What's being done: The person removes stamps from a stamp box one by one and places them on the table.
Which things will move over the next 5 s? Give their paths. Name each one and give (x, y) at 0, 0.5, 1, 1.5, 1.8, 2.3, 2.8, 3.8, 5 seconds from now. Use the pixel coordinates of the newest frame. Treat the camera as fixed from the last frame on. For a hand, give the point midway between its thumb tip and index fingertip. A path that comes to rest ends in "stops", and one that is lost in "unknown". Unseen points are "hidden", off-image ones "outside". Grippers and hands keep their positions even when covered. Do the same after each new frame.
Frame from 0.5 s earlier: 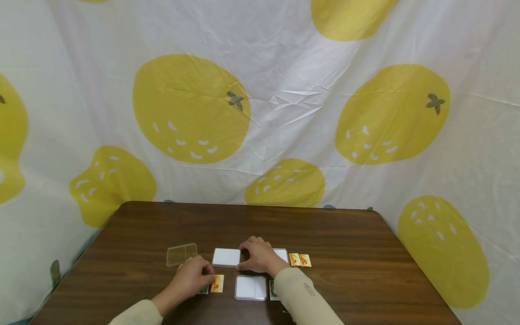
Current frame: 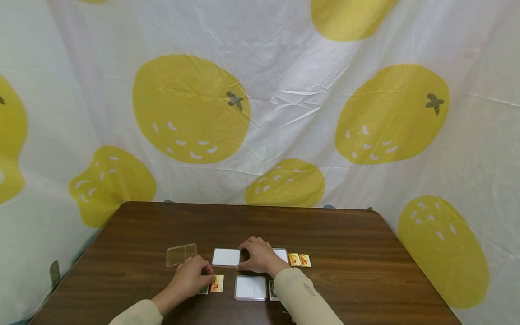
clear plastic stamp box lid: (182, 255) (182, 255) (182, 255) (182, 255) (182, 255) (181, 255) (182, 255) (188, 254) (212, 247)
left hand: (220, 272) (218, 266) (210, 253) (196, 245) (189, 245) (185, 247) (186, 250) (192, 250) (215, 244)

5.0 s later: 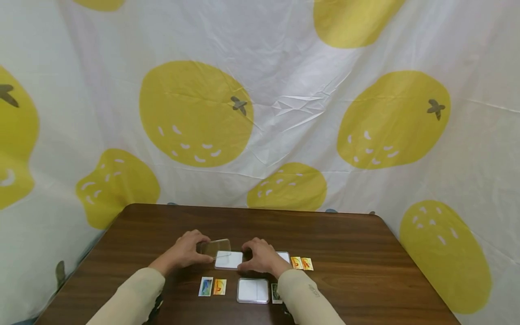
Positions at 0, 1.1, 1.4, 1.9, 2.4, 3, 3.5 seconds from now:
clear plastic stamp box lid: (215, 249) (230, 256) (230, 258) stops
left hand: (217, 246) (229, 249) (230, 252) stops

